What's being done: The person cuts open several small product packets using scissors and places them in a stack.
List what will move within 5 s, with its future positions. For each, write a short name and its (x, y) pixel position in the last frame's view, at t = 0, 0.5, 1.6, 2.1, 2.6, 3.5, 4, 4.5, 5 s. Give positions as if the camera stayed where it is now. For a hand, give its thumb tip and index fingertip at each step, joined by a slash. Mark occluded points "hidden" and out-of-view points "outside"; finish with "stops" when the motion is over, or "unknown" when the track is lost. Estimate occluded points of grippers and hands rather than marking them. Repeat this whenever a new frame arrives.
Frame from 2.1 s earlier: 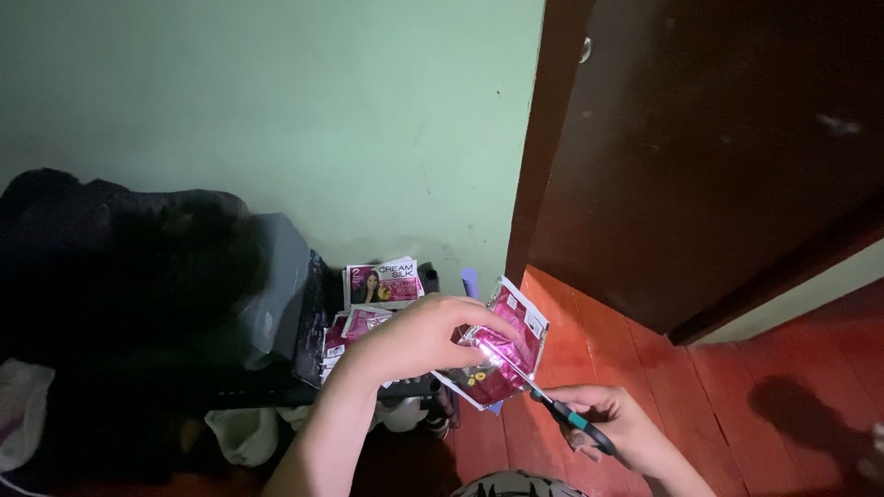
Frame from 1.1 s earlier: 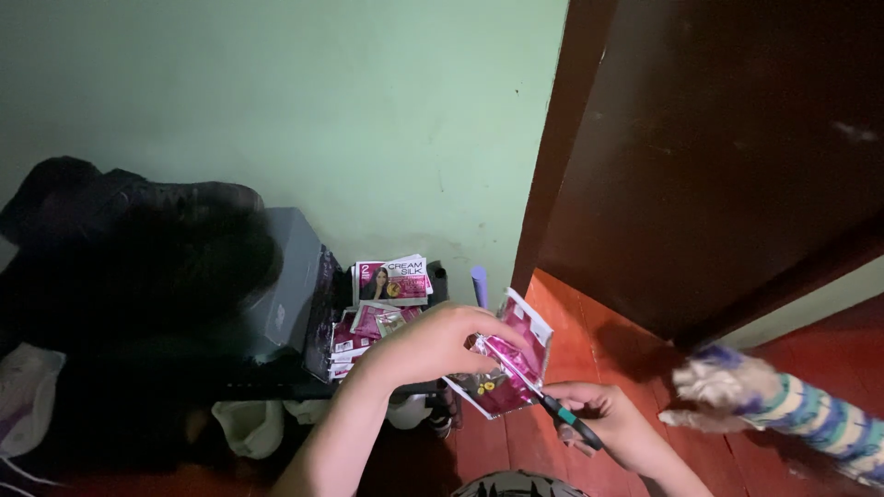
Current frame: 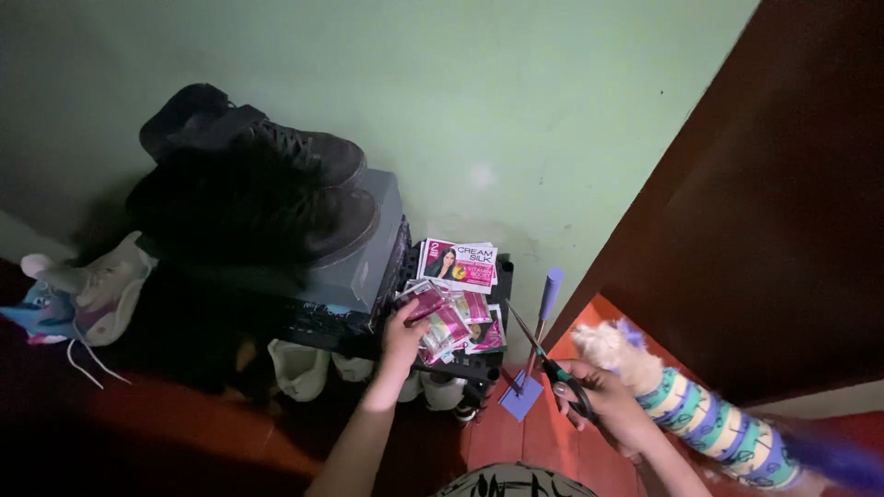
black and teal scissors: (548, 364) (550, 364) (557, 350) (558, 346) (567, 348) (643, 367) (673, 365) (761, 378) (840, 394)
pink Cream Silk sachet: (437, 320) (460, 295) stops
pink Cream Silk sachet: (457, 264) (457, 264) (455, 262) (471, 262) (501, 301) (586, 321) (609, 300) (688, 312) (776, 344)
left hand: (427, 320)/(419, 300) (415, 313)/(420, 299) (448, 258)/(459, 239) (448, 258)/(457, 252) (488, 289)/(483, 266) (561, 315)/(569, 280) (588, 296)/(603, 286) (664, 305)/(677, 297) (739, 343)/(745, 324)
right hand: (558, 383)/(546, 374) (563, 382)/(552, 378) (563, 366)/(553, 360) (563, 365)/(550, 353) (579, 369)/(553, 352) (681, 397)/(613, 372) (698, 389)/(641, 363) (796, 401)/(728, 381) outside/(811, 404)

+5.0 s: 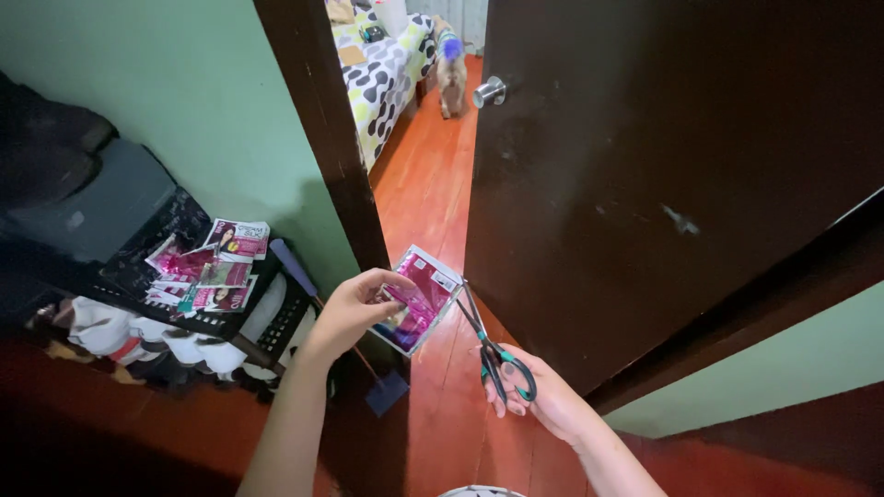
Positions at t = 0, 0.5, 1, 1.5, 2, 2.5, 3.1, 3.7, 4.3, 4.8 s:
black and teal scissors: (486, 344) (495, 336) (433, 333) (331, 327) (283, 312) (293, 317) (280, 327) (288, 332) (288, 335) (290, 341)
pink Cream Silk sachet: (416, 301) (417, 305) (356, 295) (233, 264) (190, 244) (183, 237) (155, 231) (144, 235) (143, 239) (133, 250)
left hand: (400, 304)/(410, 287) (402, 317)/(410, 288) (342, 304)/(346, 271) (225, 279)/(237, 239) (186, 247)/(200, 216) (179, 240)/(192, 207) (150, 234)/(164, 204) (138, 240)/(150, 209) (135, 245)/(148, 213) (115, 249)/(143, 227)
right hand: (504, 359)/(476, 357) (518, 348)/(484, 351) (451, 349)/(428, 346) (330, 346)/(333, 335) (286, 334)/(290, 322) (290, 348)/(293, 317) (273, 354)/(284, 321) (286, 363)/(290, 326) (288, 364)/(291, 329) (293, 370)/(293, 337)

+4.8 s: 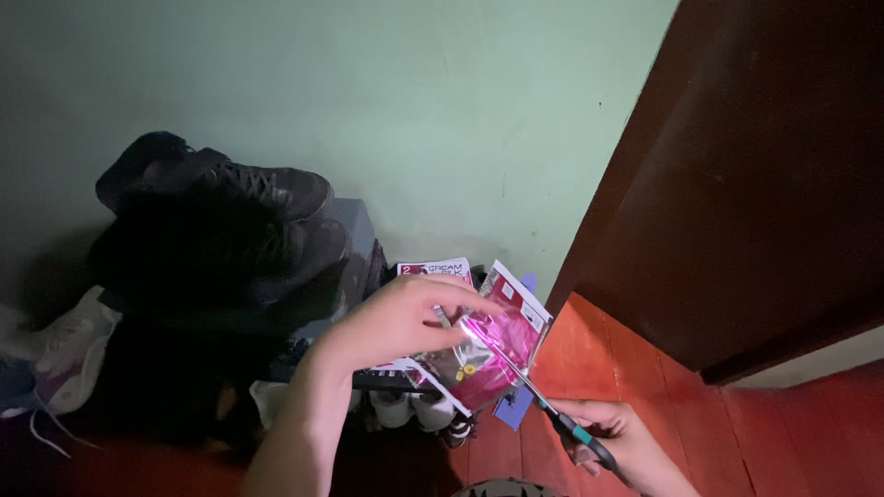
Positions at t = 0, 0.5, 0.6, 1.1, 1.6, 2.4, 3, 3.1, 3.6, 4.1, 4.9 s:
black and teal scissors: (548, 407) (549, 409) (549, 409) (550, 408) (549, 404) (537, 389) (532, 366) (531, 366) (521, 368) (501, 391) (491, 388)
pink Cream Silk sachet: (493, 341) (495, 345) (497, 345) (501, 347) (500, 350) (480, 342) (421, 326) (418, 328) (418, 350) stops
pink Cream Silk sachet: (434, 272) (434, 272) (434, 272) (434, 272) (434, 272) (434, 272) (434, 272) (434, 272) (434, 272) (432, 294) (428, 291)
left hand: (462, 338)/(505, 312) (477, 350)/(514, 321) (478, 351)/(513, 321) (475, 350)/(510, 318) (479, 353)/(515, 324) (469, 347)/(496, 318) (406, 322)/(406, 307) (402, 326)/(401, 311) (410, 306)/(414, 298) (432, 307)/(432, 270) (425, 303)/(424, 290)
right hand: (569, 443)/(548, 401) (568, 448)/(547, 399) (568, 444)/(547, 400) (568, 442)/(548, 397) (566, 434)/(541, 390) (554, 408)/(533, 381) (551, 388)/(535, 372) (547, 388)/(534, 369) (531, 384)/(521, 375) (507, 401)/(495, 381) (495, 401)/(487, 381)

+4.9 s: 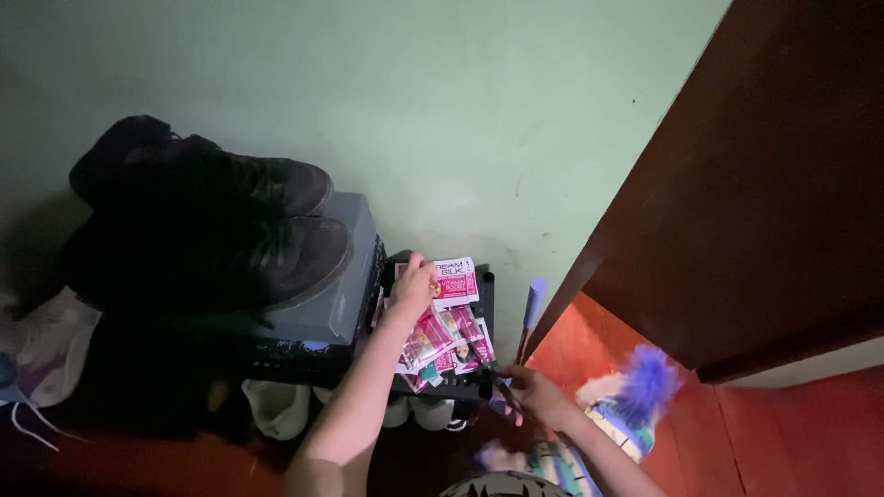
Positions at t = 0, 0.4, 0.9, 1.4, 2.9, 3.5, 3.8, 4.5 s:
black and teal scissors: (499, 380) (498, 382) (505, 363) (513, 296) (561, 377) stops
pink Cream Silk sachet: (437, 282) (435, 282) (421, 300) (457, 306) (553, 298) (569, 301) (562, 301) (558, 300)
left hand: (434, 293)/(433, 280) (431, 295)/(430, 268) (410, 277)/(415, 278) (448, 304)/(445, 274) (506, 304)/(527, 277) (512, 308)/(538, 281) stops
right hand: (502, 393)/(494, 373) (496, 391)/(492, 376) (512, 377)/(501, 364) (499, 325)/(499, 298) (585, 417)/(561, 375) (585, 420)/(564, 377) (584, 421)/(561, 375) (582, 412)/(563, 375)

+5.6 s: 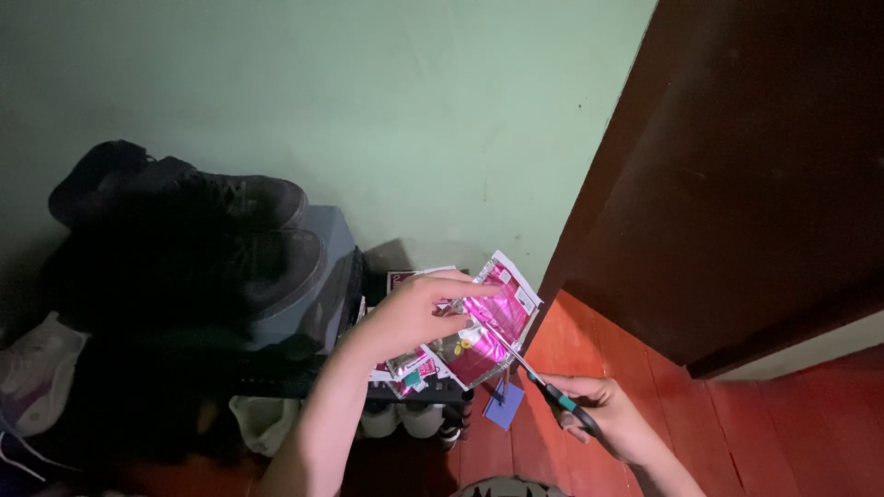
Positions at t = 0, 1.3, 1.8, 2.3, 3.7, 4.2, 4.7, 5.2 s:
black and teal scissors: (536, 378) (538, 382) (523, 379) (512, 375) (504, 362) (508, 347) (492, 295) (486, 276)
pink Cream Silk sachet: (485, 323) (496, 336) (483, 342) (462, 338) (414, 370) stops
pink Cream Silk sachet: (413, 280) (413, 280) (413, 280) (413, 280) (426, 289) (444, 284) (445, 314) (434, 322)
left hand: (466, 322)/(501, 289) (479, 338)/(513, 300) (468, 346)/(500, 307) (454, 348)/(479, 303) (449, 314)/(442, 279) (446, 291)/(446, 283) (427, 304)/(424, 289) (433, 322)/(427, 288)
right hand: (560, 413)/(539, 376) (554, 411)/(532, 371) (542, 409)/(518, 372) (528, 398)/(508, 366) (506, 376)/(501, 363) (513, 360)/(503, 346) (475, 306)/(481, 288) (468, 296)/(482, 270)

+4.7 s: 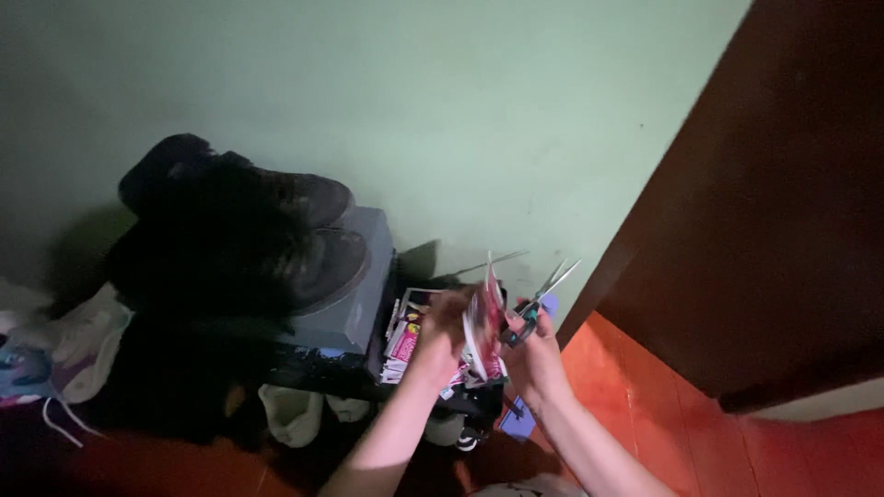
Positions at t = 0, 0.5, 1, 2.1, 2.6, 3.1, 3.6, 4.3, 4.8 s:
black and teal scissors: (530, 309) (527, 290) (558, 395) (577, 405) (577, 406) stops
pink Cream Silk sachet: (485, 324) (475, 332) (482, 301) (544, 325) (541, 325) (535, 325) (539, 324) (548, 338) (549, 341)
left hand: (464, 312)/(462, 297) (470, 331)/(466, 296) (467, 310)/(488, 280) (529, 339)/(558, 311) (530, 341)/(566, 315) (529, 340)/(564, 313) (529, 342)/(567, 309) (522, 350)/(568, 324) (521, 354)/(569, 327)
right hand: (514, 318)/(519, 301) (507, 308)/(523, 284) (572, 431)/(552, 382) (591, 454)/(573, 396) (590, 453)/(576, 397) (591, 442)/(573, 397) stops

